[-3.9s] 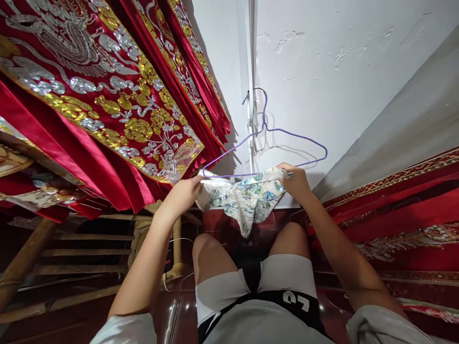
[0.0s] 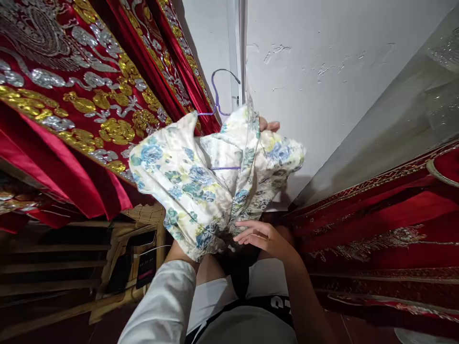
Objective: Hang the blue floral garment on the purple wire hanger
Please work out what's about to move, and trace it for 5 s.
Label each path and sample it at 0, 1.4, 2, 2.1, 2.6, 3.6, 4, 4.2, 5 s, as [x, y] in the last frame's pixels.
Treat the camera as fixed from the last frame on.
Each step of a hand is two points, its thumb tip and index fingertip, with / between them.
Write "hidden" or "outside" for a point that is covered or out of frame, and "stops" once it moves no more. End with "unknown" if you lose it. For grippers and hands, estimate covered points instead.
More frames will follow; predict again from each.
blue floral garment: [215, 186] [227, 200] [241, 187] [252, 183] [246, 198] [245, 191] [246, 239] [242, 234] [230, 208]
right hand: [245, 239]/[234, 226] [239, 219]/[244, 230] [237, 224]/[237, 233] [240, 204]/[239, 212] [242, 164]/[237, 174] [245, 216]/[245, 226] [254, 196]/[241, 211] [238, 212]/[236, 217] [258, 183]/[251, 177]

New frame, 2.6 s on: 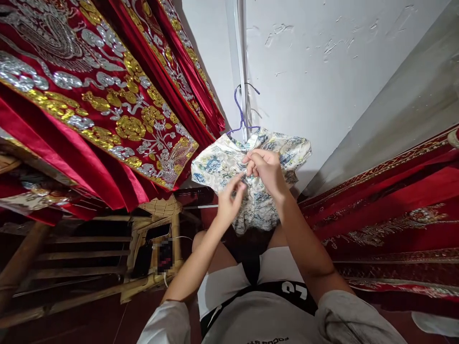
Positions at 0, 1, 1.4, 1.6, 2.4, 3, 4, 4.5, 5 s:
blue floral garment: [252, 186] [251, 180] [255, 225] [250, 220] [237, 198] [249, 196] [263, 180] [259, 176] [249, 170]
purple wire hanger: [244, 132] [244, 132] [244, 132] [244, 132] [244, 132] [244, 132] [243, 133] [245, 123] [238, 110]
right hand: [247, 152]/[243, 162] [252, 204]/[253, 214] [260, 184]/[248, 200] [245, 199]/[244, 205] [264, 172]/[257, 167] [280, 175]/[269, 161] unknown

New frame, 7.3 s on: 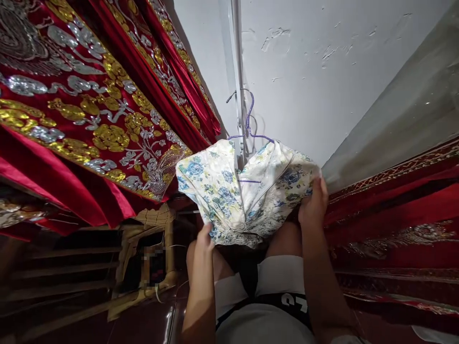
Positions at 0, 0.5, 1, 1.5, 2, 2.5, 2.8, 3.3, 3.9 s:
blue floral garment: [245, 196] [234, 192] [232, 191] [254, 183] [248, 193] [232, 180] [251, 186] [254, 235] [246, 205]
right hand: [314, 180]/[311, 176] [243, 215]/[249, 225] [247, 218]/[249, 230] [254, 187]/[254, 200] [239, 161]/[240, 175] [242, 195]/[244, 205] [247, 209]/[249, 220] [257, 200]/[241, 212] [253, 160]/[248, 142]

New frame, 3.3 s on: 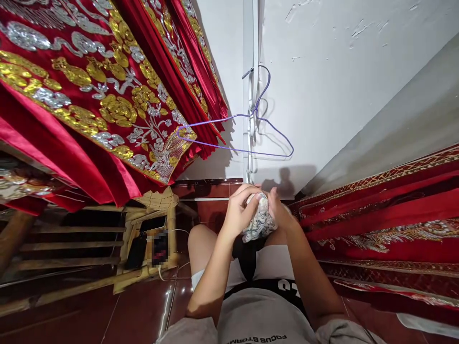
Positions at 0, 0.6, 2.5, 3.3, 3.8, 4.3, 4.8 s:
blue floral garment: [260, 222] [253, 192] [269, 180] [187, 207] [222, 191] [238, 183] [237, 180]
purple wire hanger: [250, 132] [250, 132] [259, 130] hidden hidden [246, 125] [246, 125]
left hand: [260, 194]/[264, 196] [223, 202]/[217, 213] [202, 140]/[205, 146] unknown
right hand: [264, 188]/[246, 200] [263, 147]/[258, 128] [342, 135]/[305, 154] [273, 250]/[248, 231] [269, 218]/[256, 221] [256, 202]/[258, 216] [255, 202]/[259, 217]

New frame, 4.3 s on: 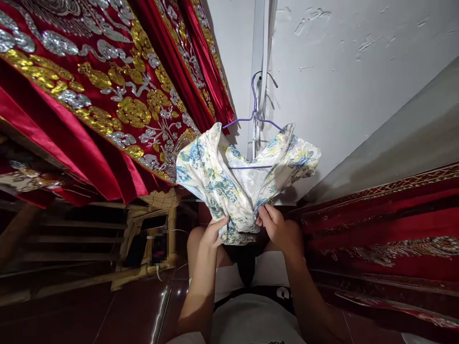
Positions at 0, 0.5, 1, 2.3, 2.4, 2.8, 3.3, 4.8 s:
blue floral garment: [242, 186] [241, 184] [258, 174] [242, 165] [238, 171] [255, 186] [255, 229] [251, 183]
left hand: [230, 216]/[234, 204] [236, 211]/[233, 202] [255, 211]/[249, 220] [189, 124]/[196, 128] unknown
right hand: [259, 207]/[260, 220] [258, 207]/[262, 222] [251, 185]/[250, 198] [252, 176]/[256, 188] [252, 185]/[254, 197] [260, 204]/[262, 216] unknown

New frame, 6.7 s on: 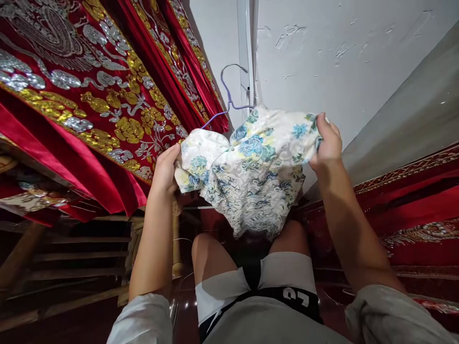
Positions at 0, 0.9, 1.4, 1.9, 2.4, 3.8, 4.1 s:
blue floral garment: [250, 170] [228, 214] [239, 175] [247, 189] [243, 186] [249, 170] [246, 173]
purple wire hanger: [232, 115] [245, 116] [252, 117] [257, 143] stops

